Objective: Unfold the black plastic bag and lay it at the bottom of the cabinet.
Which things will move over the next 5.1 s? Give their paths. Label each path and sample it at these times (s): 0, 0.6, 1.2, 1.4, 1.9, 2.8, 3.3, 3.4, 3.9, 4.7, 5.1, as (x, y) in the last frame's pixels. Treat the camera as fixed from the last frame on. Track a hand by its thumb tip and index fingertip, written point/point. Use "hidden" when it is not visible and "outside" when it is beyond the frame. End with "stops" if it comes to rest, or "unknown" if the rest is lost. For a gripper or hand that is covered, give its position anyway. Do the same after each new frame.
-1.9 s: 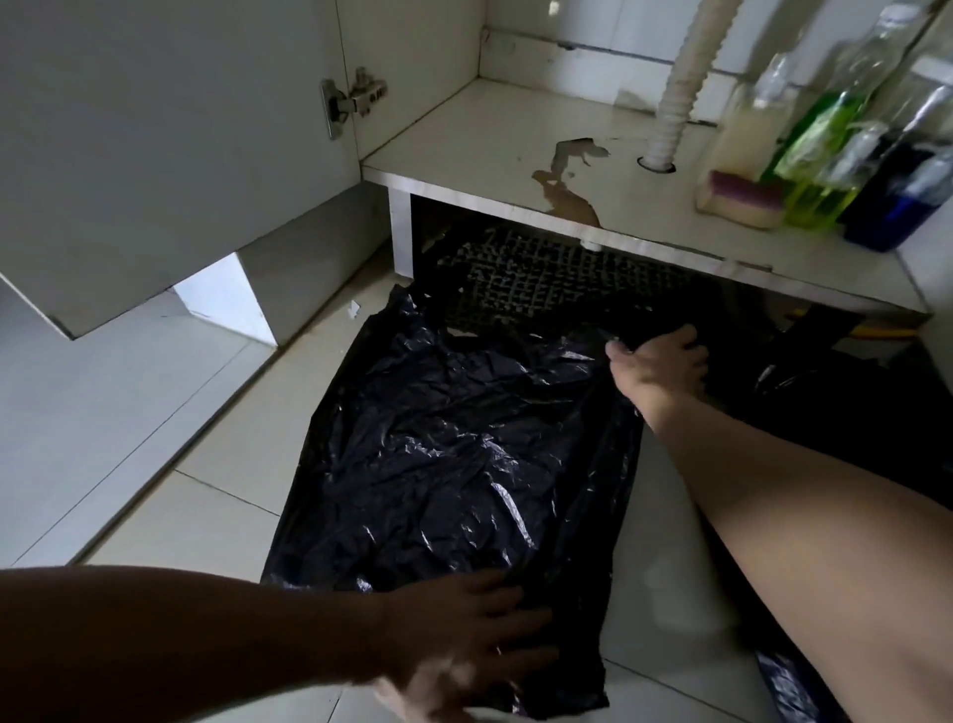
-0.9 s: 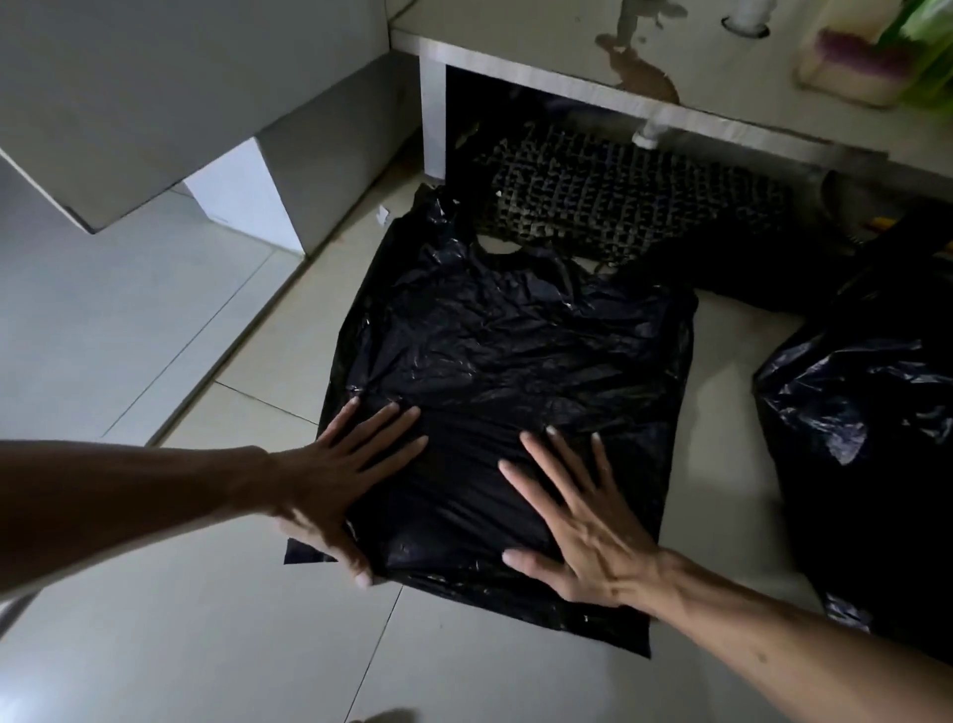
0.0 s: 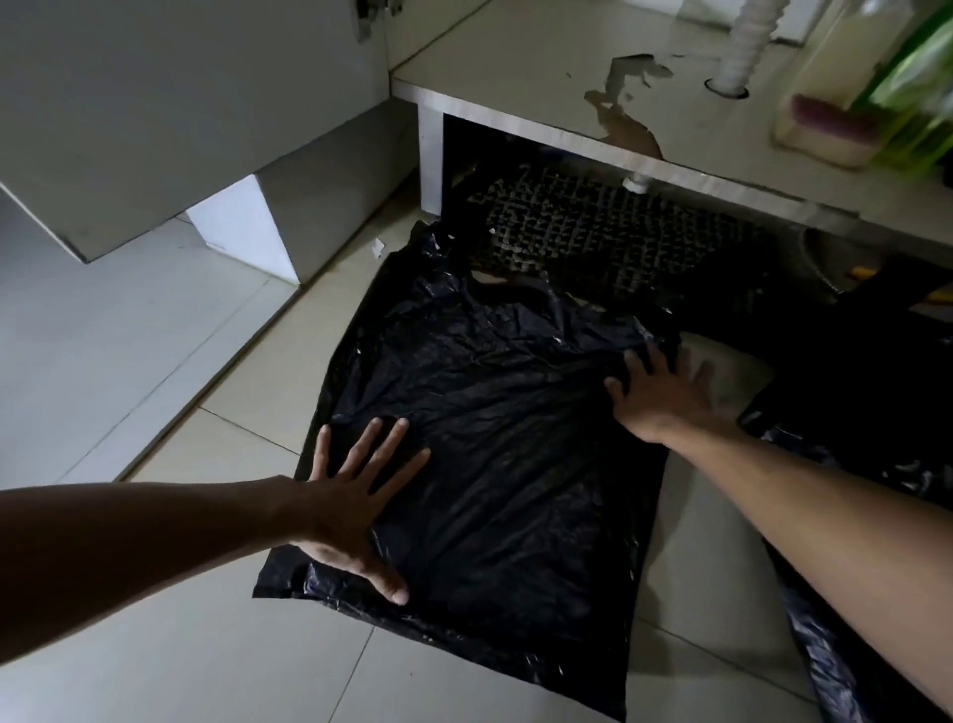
black plastic bag: (484, 470) (474, 454) (459, 448) (474, 470) stops
black plastic bag: (864, 492) (864, 492) (864, 492) (864, 492) (864, 492) outside (865, 448) (862, 439) (680, 330) (614, 277) (584, 182)
left hand: (405, 605)/(428, 448) (396, 597)/(426, 447) (391, 598)/(417, 446) (396, 590)/(412, 451) (637, 471)/(613, 439) (775, 357)/(725, 341) (665, 260)/(663, 263) (661, 238)/(681, 222) (498, 90)/(497, 119) (613, 62)/(589, 93) outside/(453, 87)
right hand: (612, 377)/(630, 349) (465, 317)/(480, 303) (399, 348)/(393, 310) (485, 441)/(480, 385) (787, 391)/(761, 338) (879, 317)/(895, 315) (932, 191)/(890, 206) (929, 199)/(909, 230) (893, 312)/(887, 332) (696, 331)/(699, 325) (624, 251)/(599, 269)

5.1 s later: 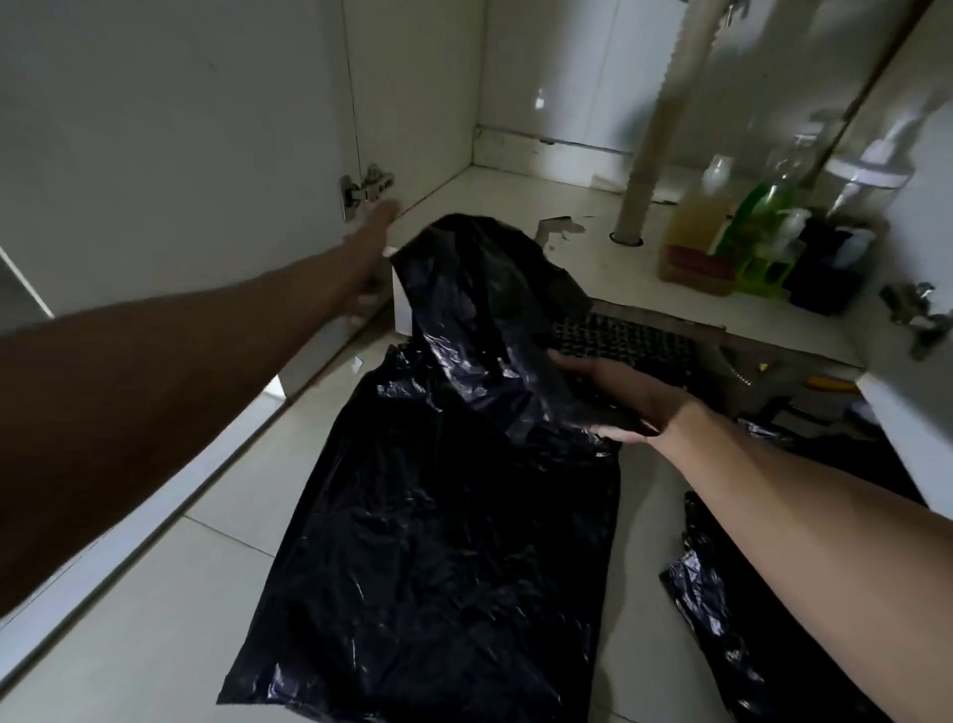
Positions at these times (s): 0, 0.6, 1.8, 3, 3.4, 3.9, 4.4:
black plastic bag: (491, 328) (482, 370) (438, 558) (453, 552) (450, 558) (438, 546) (430, 588)
left hand: (405, 197)/(413, 259) (437, 399)/(466, 468) (287, 623)/(286, 601) (387, 662)/(404, 515) (401, 622)/(416, 506) (366, 542)/(412, 428) (589, 522)/(560, 500)
right hand: (546, 365)/(528, 379) (551, 353)/(521, 349) (578, 635)/(579, 628) (568, 413)/(592, 388) (481, 553)/(472, 488) (477, 556)/(467, 489) (699, 497)/(701, 482)

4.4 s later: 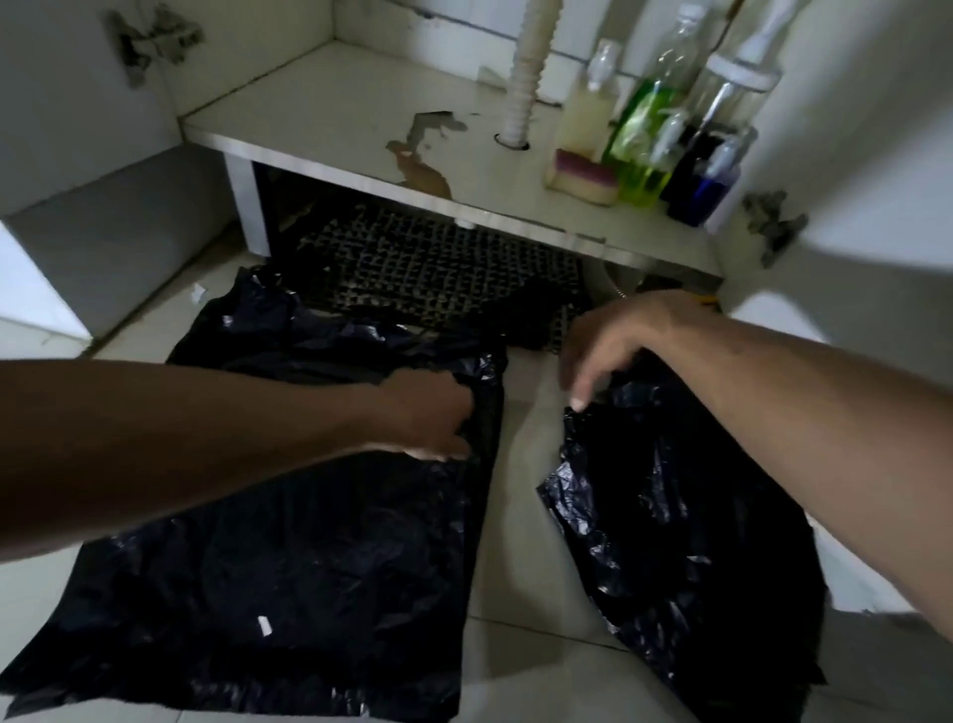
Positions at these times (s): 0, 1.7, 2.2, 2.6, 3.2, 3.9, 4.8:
black plastic bag: (685, 522) (204, 353) (224, 405) (240, 444) (262, 500) (253, 505) (247, 523)
black plastic bag: hidden (636, 459) (636, 459) (636, 459) (636, 459) (636, 459) (711, 542)
left hand: (468, 448)/(439, 429) (123, 407)/(109, 406) unknown
right hand: (575, 413)/(579, 397) (367, 465)/(348, 429) unknown

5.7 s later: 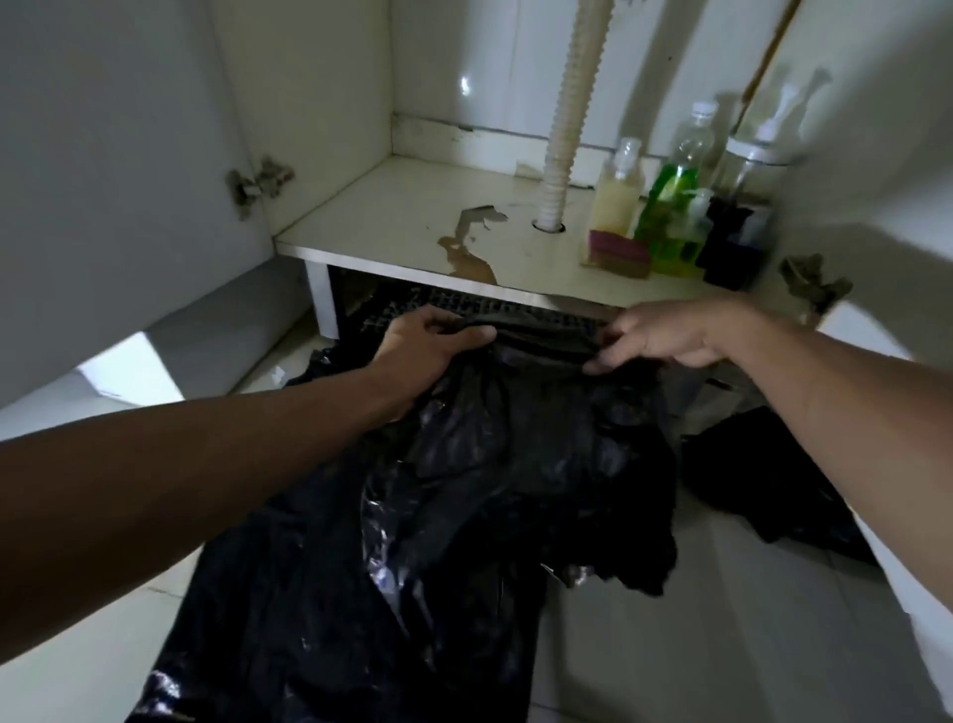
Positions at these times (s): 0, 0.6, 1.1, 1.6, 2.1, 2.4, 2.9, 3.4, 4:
black plastic bag: (514, 462) (432, 367) (379, 368) (384, 370) (388, 226) (347, 403) (381, 527) (400, 557) (407, 561)
left hand: (497, 329)/(472, 326) (297, 260)/(343, 327) (368, 274)/(382, 238) (311, 282)/(313, 246) (161, 41)/(179, 1) (176, 486)/(242, 425) (172, 669)/(261, 604) (328, 712)/(255, 573) outside/(263, 578)
right hand: (583, 373)/(586, 373) (504, 231)/(506, 281) (503, 365)/(503, 275) (519, 234)/(538, 222) (552, 85)/(567, 31) (472, 497)/(474, 442) outside/(463, 677) (344, 687)/(319, 616) (367, 511)/(364, 468)

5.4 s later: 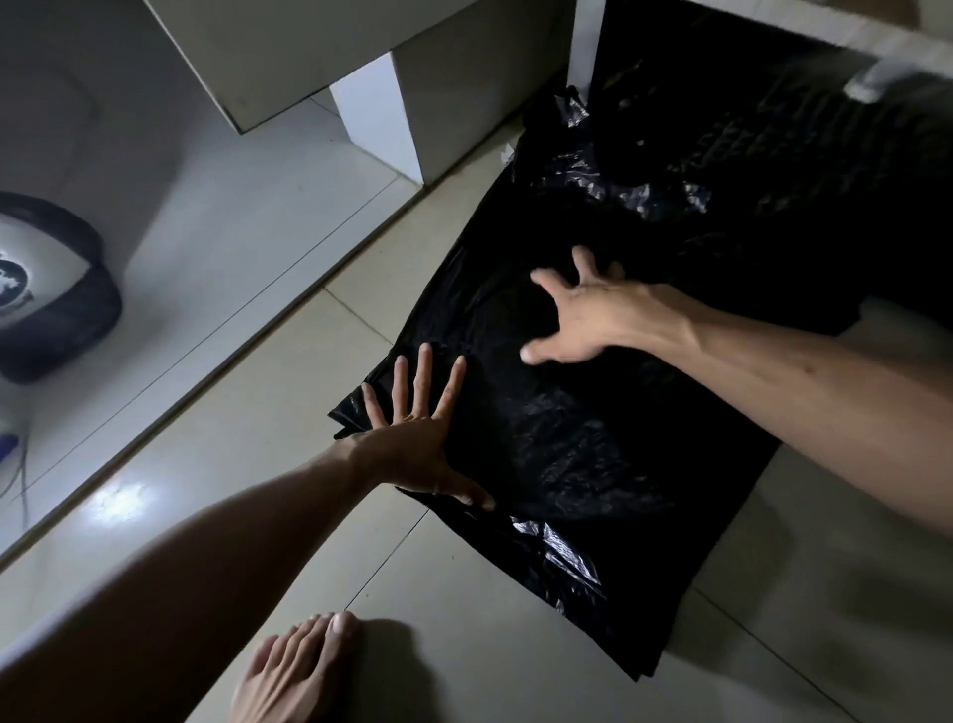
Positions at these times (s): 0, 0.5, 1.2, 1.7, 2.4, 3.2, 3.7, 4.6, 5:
black plastic bag: (596, 388) (576, 363) (576, 363) (576, 363) (576, 363) (576, 363) (576, 363) (576, 363) hidden
black plastic bag: outside outside outside outside hidden hidden hidden hidden (643, 349)
left hand: (493, 509)/(463, 359) (499, 418)/(454, 343) outside outside outside outside outside (420, 219)/(445, 184) (394, 380)/(443, 370)
right hand: (528, 351)/(544, 264) (620, 394)/(622, 332) outside outside outside outside outside (920, 310)/outside (684, 545)/(673, 515)

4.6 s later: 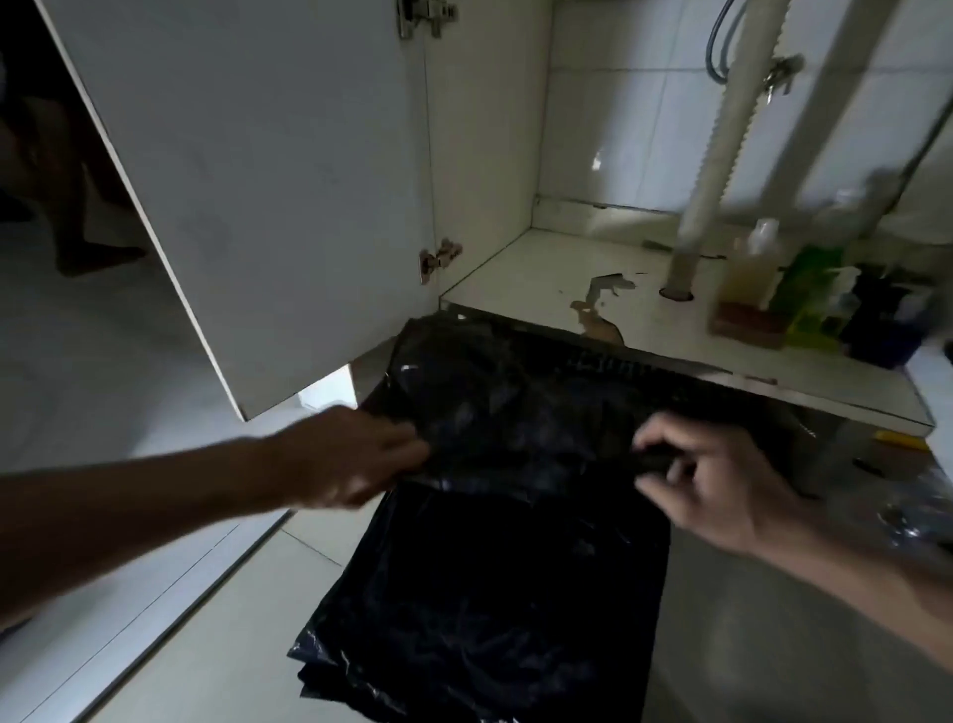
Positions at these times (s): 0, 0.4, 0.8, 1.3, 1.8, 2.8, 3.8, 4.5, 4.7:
black plastic bag: (521, 410) (518, 525) (522, 550) (542, 543) (529, 551) (534, 557) (516, 519) (541, 521) (539, 555)
left hand: (396, 471)/(414, 453) (358, 601)/(399, 583) (455, 628)/(431, 572) (467, 704)/(429, 558) (474, 709)/(428, 558) (478, 702)/(435, 560) (437, 660)/(443, 623) (432, 614)/(440, 582) (398, 649)/(402, 634)
right hand: (637, 486)/(638, 463) (609, 689)/(594, 663) (546, 639)/(543, 641) (507, 579)/(508, 538) (503, 528)/(507, 490) (421, 471)/(426, 446) (482, 671)/(475, 621) (530, 632)/(530, 631) (562, 666)/(579, 674)

